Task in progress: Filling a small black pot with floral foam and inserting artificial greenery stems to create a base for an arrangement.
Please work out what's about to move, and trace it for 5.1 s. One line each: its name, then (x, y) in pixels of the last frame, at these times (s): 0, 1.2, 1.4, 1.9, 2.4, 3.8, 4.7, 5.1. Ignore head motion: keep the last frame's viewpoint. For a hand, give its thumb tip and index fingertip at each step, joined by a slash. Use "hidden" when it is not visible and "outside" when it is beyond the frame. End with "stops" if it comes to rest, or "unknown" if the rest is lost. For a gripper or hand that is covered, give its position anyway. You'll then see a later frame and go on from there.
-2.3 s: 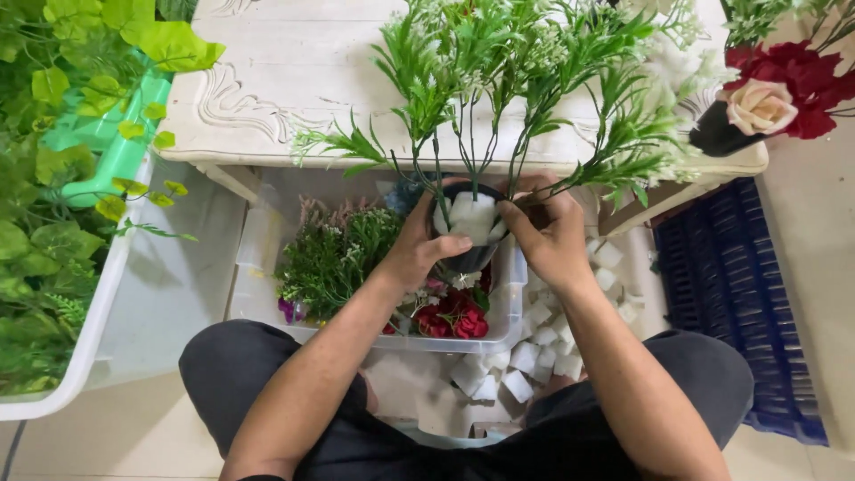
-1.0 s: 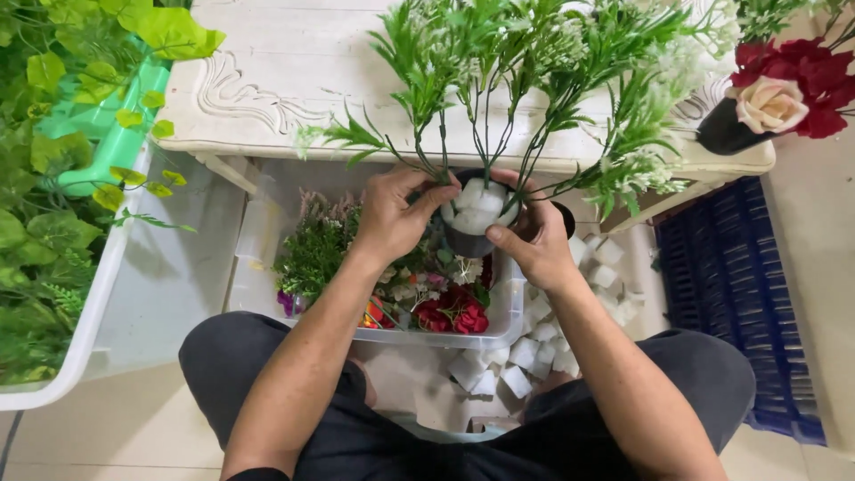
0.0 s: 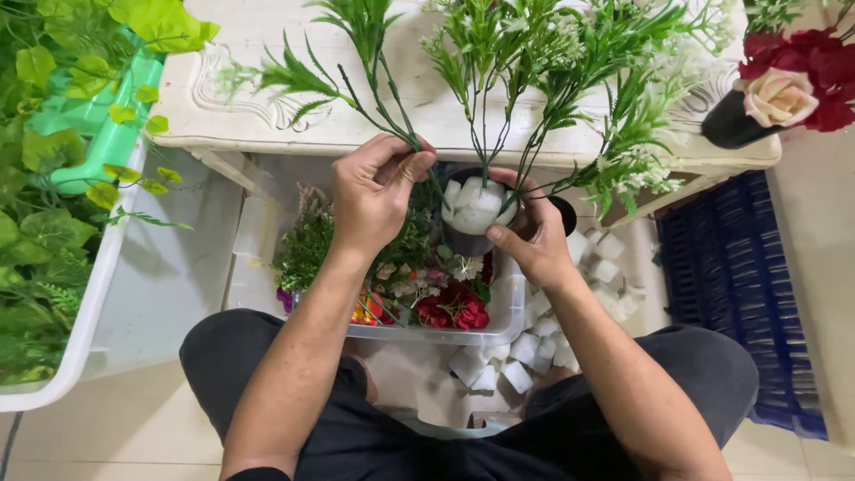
small black pot with white foam: (476, 211) (477, 236) (478, 236) (481, 235) (483, 235) (480, 229) (473, 236) (470, 232)
green artificial stem with white blossoms: (358, 73) (382, 68) (387, 67) (399, 75) (407, 74) (401, 106) (395, 119) (393, 122)
green artificial stem with white blossoms: (486, 69) (483, 89) (485, 89) (487, 90) (490, 88) (484, 77) (479, 84) (476, 83)
green artificial stem with white blossoms: (588, 104) (559, 103) (563, 103) (565, 102) (568, 102) (569, 105) (564, 110) (562, 113)
left hand: (432, 149)/(430, 153) (443, 149)/(445, 155) (445, 153)/(444, 158) (455, 163)/(455, 165) (462, 170)/(459, 175) (452, 184)/(451, 201) (481, 195)/(485, 169) (485, 198)/(479, 162)
right hand: (487, 229)/(496, 173) (488, 222)/(482, 195) (483, 219)/(479, 193) (487, 216)/(485, 192) (492, 214)/(488, 190) (486, 225)/(495, 181) (475, 238)/(483, 187) (473, 237)/(485, 182)

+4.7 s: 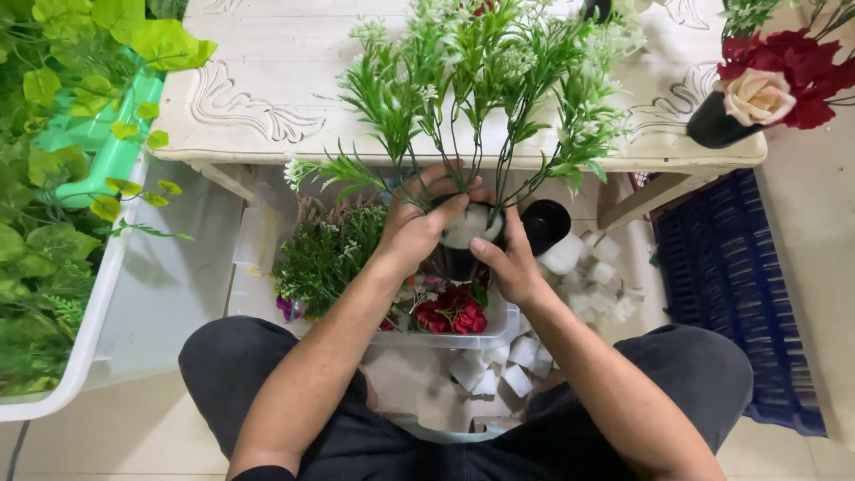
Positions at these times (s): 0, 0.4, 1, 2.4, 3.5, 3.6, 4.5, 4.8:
small black pot with white foam: (465, 238) (462, 235) (460, 141) (455, 122) (486, 259) (487, 262) (495, 267) (496, 269)
green artificial stem with white blossoms: (385, 127) (383, 130) (397, 74) (392, 55) (409, 156) (421, 160) (426, 166) (430, 161)
green artificial stem with white blossoms: (465, 91) (463, 90) (457, 18) (444, 6) (496, 100) (503, 96) (516, 97) (520, 94)
green artificial stem with white blossoms: (548, 114) (547, 116) (558, 49) (533, 30) (585, 144) (606, 149) (610, 157) (613, 152)
left hand: (471, 198)/(474, 172) (474, 200)/(468, 166) (473, 179)/(442, 103) (480, 160)/(432, 87) (502, 320)/(486, 229) (508, 325)/(489, 232) stops
right hand: (466, 239)/(474, 190) (465, 238)/(476, 185) (467, 167)/(490, 106) (475, 148)/(476, 96) (480, 205)/(491, 207) (494, 198)/(502, 199) (507, 181)/(516, 176) (508, 177)/(516, 172)

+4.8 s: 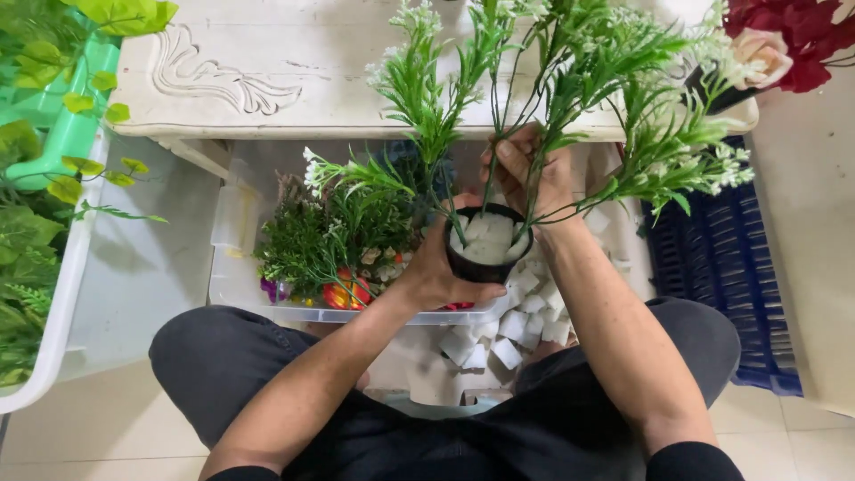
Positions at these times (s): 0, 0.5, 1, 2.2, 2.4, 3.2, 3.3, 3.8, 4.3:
small black pot with white foam: (488, 243) (482, 243) (481, 244) (474, 240) (471, 232) (468, 227) (469, 219) (467, 213) (451, 192)
green artificial stem with white blossoms: (417, 131) (419, 110) (422, 108) (412, 103) (401, 93) (404, 95) (403, 93) (397, 104) (371, 102)
green artificial stem with white blossoms: (510, 56) (498, 61) (497, 65) (486, 82) (479, 74) (480, 73) (480, 71) (470, 66) (443, 53)
green artificial stem with white blossoms: (608, 118) (588, 111) (580, 113) (570, 112) (565, 103) (562, 99) (567, 101) (573, 98) (559, 80)
left hand: (501, 297)/(481, 202) (508, 288)/(480, 196) (502, 286)/(481, 210) (497, 275)/(475, 201) (498, 276)/(475, 195) (491, 270)/(462, 189) (493, 265)/(467, 182) (483, 263)/(474, 208) (473, 237)/(465, 187)
right hand: (498, 147)/(507, 141) (488, 149)/(495, 148) (480, 156)/(490, 164) (458, 193)/(470, 192) (470, 163)/(477, 171) (457, 184)/(475, 189) (461, 179)/(478, 186) (474, 167)/(468, 158) (484, 157)/(495, 164)

